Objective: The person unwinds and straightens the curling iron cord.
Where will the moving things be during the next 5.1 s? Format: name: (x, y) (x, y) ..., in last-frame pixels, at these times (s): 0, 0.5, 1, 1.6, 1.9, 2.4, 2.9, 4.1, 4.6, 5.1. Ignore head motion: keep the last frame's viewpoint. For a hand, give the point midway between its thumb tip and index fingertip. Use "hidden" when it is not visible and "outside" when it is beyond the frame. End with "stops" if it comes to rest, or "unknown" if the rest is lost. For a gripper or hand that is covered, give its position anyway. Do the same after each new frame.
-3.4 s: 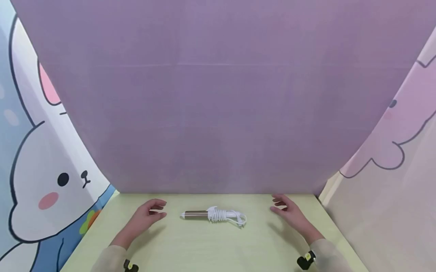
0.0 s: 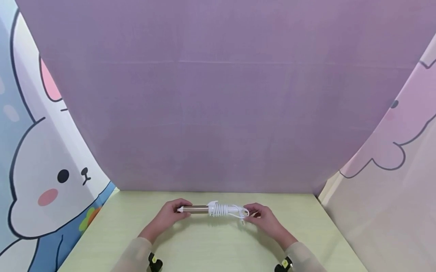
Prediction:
white and gold curling iron with cord: (213, 209) (213, 210) (212, 208) (212, 210) (212, 211) (212, 211) (212, 211) (215, 218) (216, 220) (212, 219)
left hand: (190, 211) (192, 211) (190, 210) (189, 211) (190, 213) (190, 213) (191, 213) (195, 217) (197, 219) (192, 219)

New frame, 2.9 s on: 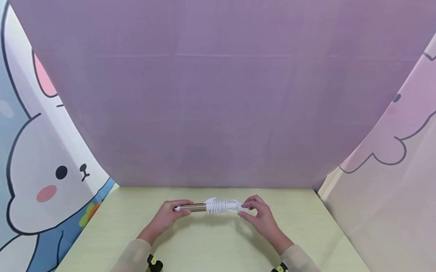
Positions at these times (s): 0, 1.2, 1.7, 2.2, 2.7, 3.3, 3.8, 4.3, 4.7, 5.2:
white and gold curling iron with cord: (211, 206) (214, 214) (215, 216) (211, 215) (208, 209) (204, 200) (207, 206) (209, 211) (208, 211) (206, 207)
right hand: (239, 211) (240, 211) (239, 209) (241, 207) (243, 211) (241, 218) (246, 202) (249, 196) (250, 199) (248, 207)

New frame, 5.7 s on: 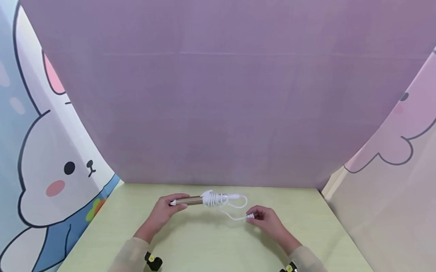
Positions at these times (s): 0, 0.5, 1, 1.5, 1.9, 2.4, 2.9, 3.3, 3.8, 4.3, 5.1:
right hand: (246, 218) (243, 218) (250, 199) (257, 193) (260, 198) (261, 209) (263, 212) (264, 209) (245, 218) (235, 223) (239, 215)

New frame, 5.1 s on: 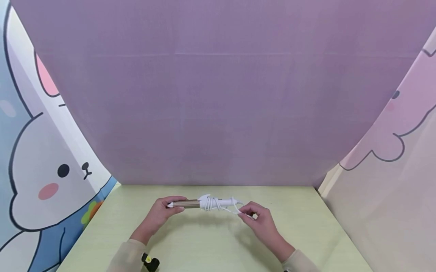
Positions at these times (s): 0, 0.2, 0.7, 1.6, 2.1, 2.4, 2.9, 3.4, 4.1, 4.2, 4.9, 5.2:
right hand: (238, 214) (241, 207) (248, 194) (241, 222) (242, 220) (247, 205) (251, 192) (253, 190) (254, 211) (253, 213) (243, 217) (234, 218)

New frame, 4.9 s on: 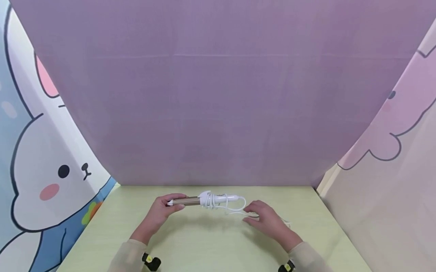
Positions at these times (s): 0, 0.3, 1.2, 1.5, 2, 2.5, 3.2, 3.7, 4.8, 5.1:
right hand: (243, 216) (234, 218) (233, 213) (243, 195) (245, 193) (244, 204) (237, 219) (241, 210) (250, 194) (254, 200)

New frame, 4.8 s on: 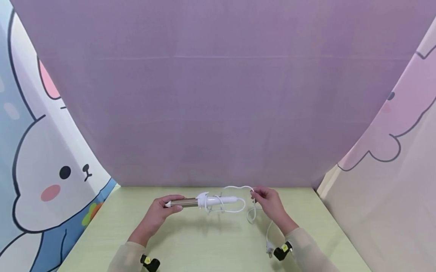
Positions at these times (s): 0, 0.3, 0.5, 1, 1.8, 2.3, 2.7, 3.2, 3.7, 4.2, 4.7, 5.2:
right hand: (250, 194) (254, 201) (259, 203) (261, 202) (252, 215) (233, 224) (225, 229) (228, 221) (245, 191) (241, 210) (232, 230) (232, 216)

